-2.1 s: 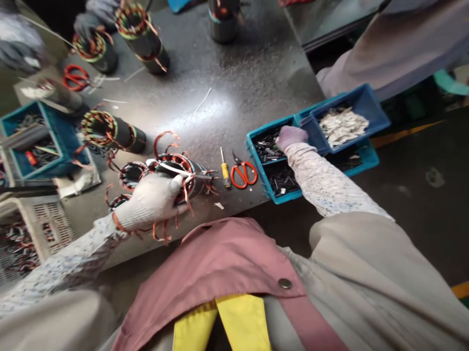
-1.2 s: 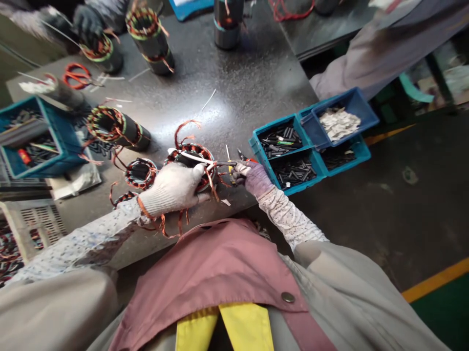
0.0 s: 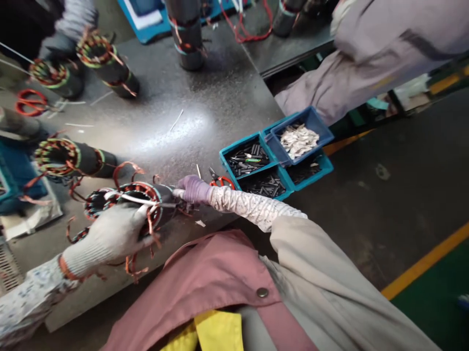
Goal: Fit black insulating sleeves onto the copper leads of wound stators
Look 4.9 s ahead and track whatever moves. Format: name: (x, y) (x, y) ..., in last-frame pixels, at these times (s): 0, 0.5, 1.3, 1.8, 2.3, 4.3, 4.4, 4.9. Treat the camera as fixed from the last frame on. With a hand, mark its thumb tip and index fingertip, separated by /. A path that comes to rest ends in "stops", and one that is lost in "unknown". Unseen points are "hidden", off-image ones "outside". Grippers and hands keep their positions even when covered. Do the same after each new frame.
wound stator with copper leads: (143, 205) (143, 207) (140, 201) (129, 205) (123, 211) (155, 203) (152, 203) (151, 204)
black insulating sleeve: hidden hidden (202, 198) (189, 197) (183, 199) hidden hidden hidden
left hand: (154, 228)/(149, 214) (156, 229)/(148, 211) (158, 227)/(150, 200) (150, 226)/(139, 205) (144, 230)/(132, 223) (120, 200)/(125, 205) (128, 205)/(133, 207) (137, 230)/(152, 215)
right hand: (168, 197)/(176, 202) (234, 151)/(246, 148) (203, 186)/(204, 187) (195, 190)/(192, 189) (184, 195)/(183, 199) (187, 226)/(178, 215) (169, 240)/(158, 228) (160, 235)/(159, 229)

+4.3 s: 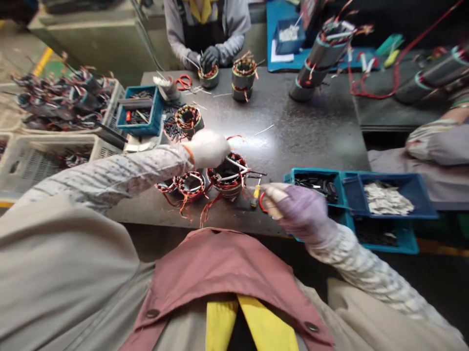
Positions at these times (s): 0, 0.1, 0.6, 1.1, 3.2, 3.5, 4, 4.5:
wound stator with copper leads: (227, 174) (227, 172) (229, 172) (226, 170) (217, 151) stops
left hand: (220, 156)/(218, 161) (224, 161)/(221, 166) (220, 181)/(228, 179) (220, 179)/(217, 181) (231, 179)/(228, 182) (219, 179)/(218, 180) (223, 186)/(220, 189) (225, 179)/(225, 178)
right hand: (265, 197)/(257, 187) (242, 199)/(236, 187) (233, 193)/(231, 190) (226, 189)/(226, 174) (233, 194)/(235, 177) (229, 193)/(232, 176) (228, 193)/(233, 177) (239, 150)/(231, 149)

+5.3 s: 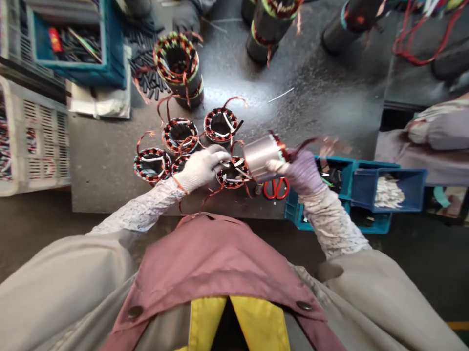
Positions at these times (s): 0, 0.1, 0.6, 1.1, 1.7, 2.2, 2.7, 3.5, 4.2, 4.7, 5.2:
wound stator with copper leads: (264, 157) (277, 148) (254, 138) (245, 151) stops
wound stator with copper leads: (233, 174) (235, 173) (229, 173) (225, 171) (227, 172) (225, 174) (218, 175) stops
green and black marker pen: (327, 180) (327, 180) (327, 180) (327, 180) (327, 180) (327, 180) (327, 180) (327, 180) (327, 180) (328, 180) (361, 187)
black insulating sleeve: hidden hidden (288, 127) (295, 136) stops
left hand: (224, 163)/(231, 159) (232, 165)/(246, 159) (226, 167)/(224, 162) (229, 169)/(220, 169) (215, 181)/(218, 181) (243, 203)/(237, 203) (217, 169)/(214, 169) (289, 229)/(264, 217) (302, 203)/(296, 199) (288, 204)/(283, 198) (288, 225)/(284, 207)
right hand: (262, 159)/(265, 160) (273, 142)/(277, 148) (248, 158)/(249, 146) (226, 186)/(229, 174) (222, 189)/(227, 178) (227, 185)/(226, 177) (219, 155)/(217, 155) (280, 222)/(268, 206) (410, 193)/(406, 201) (340, 180)/(337, 177) (356, 184)/(353, 185)

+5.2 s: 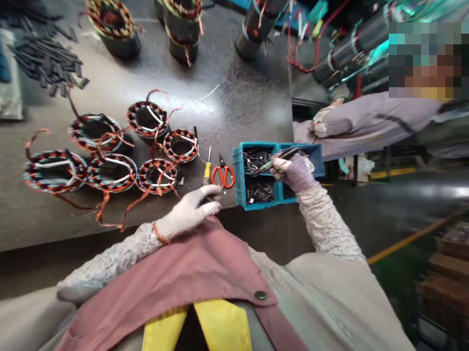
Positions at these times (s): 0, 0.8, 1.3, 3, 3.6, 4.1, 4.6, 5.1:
green and black marker pen: (274, 162) (114, 240) (173, 135) (137, 159) (146, 165) (129, 175) (119, 129) (122, 133)
left hand: (221, 206)/(221, 192) (116, 221)/(127, 199) (92, 223)/(99, 234) (45, 213)/(63, 209) (40, 217)/(61, 214) (29, 225)/(52, 221) (19, 226)/(42, 221) (16, 226)/(40, 222)
right hand: (270, 160)/(272, 163) (108, 211)/(128, 224) (168, 131)/(181, 140) (134, 160)/(151, 161) (143, 167)/(154, 171) (127, 177)/(137, 176) (116, 132)/(127, 130) (120, 136)/(130, 132)

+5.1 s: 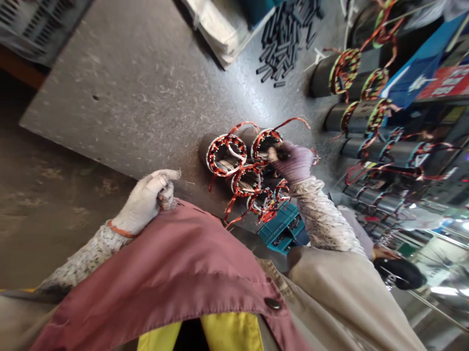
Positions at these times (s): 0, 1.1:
green and black marker pen: (278, 155) (288, 231)
left hand: (171, 175)/(178, 177) (246, 230)/(254, 204)
right hand: (270, 149)/(275, 152) (296, 225)/(290, 225)

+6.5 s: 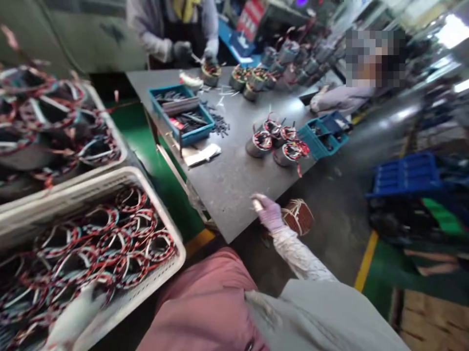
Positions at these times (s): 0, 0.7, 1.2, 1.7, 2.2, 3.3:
wound stator with copper leads: (288, 154) (291, 151) (288, 172) (277, 215) (243, 301) (10, 288)
wound stator with copper leads: (259, 143) (265, 139) (253, 186) (239, 246) outside outside
left hand: (107, 287)/(99, 285) (261, 153)/(261, 140) (254, 201)/(246, 187) (213, 261)/(215, 244) outside/(185, 335) outside
right hand: (253, 202)/(248, 198) (274, 163)/(278, 156) (270, 189)/(271, 183) (280, 199)/(260, 208) (245, 256)/(223, 271) (49, 289)/(50, 271)

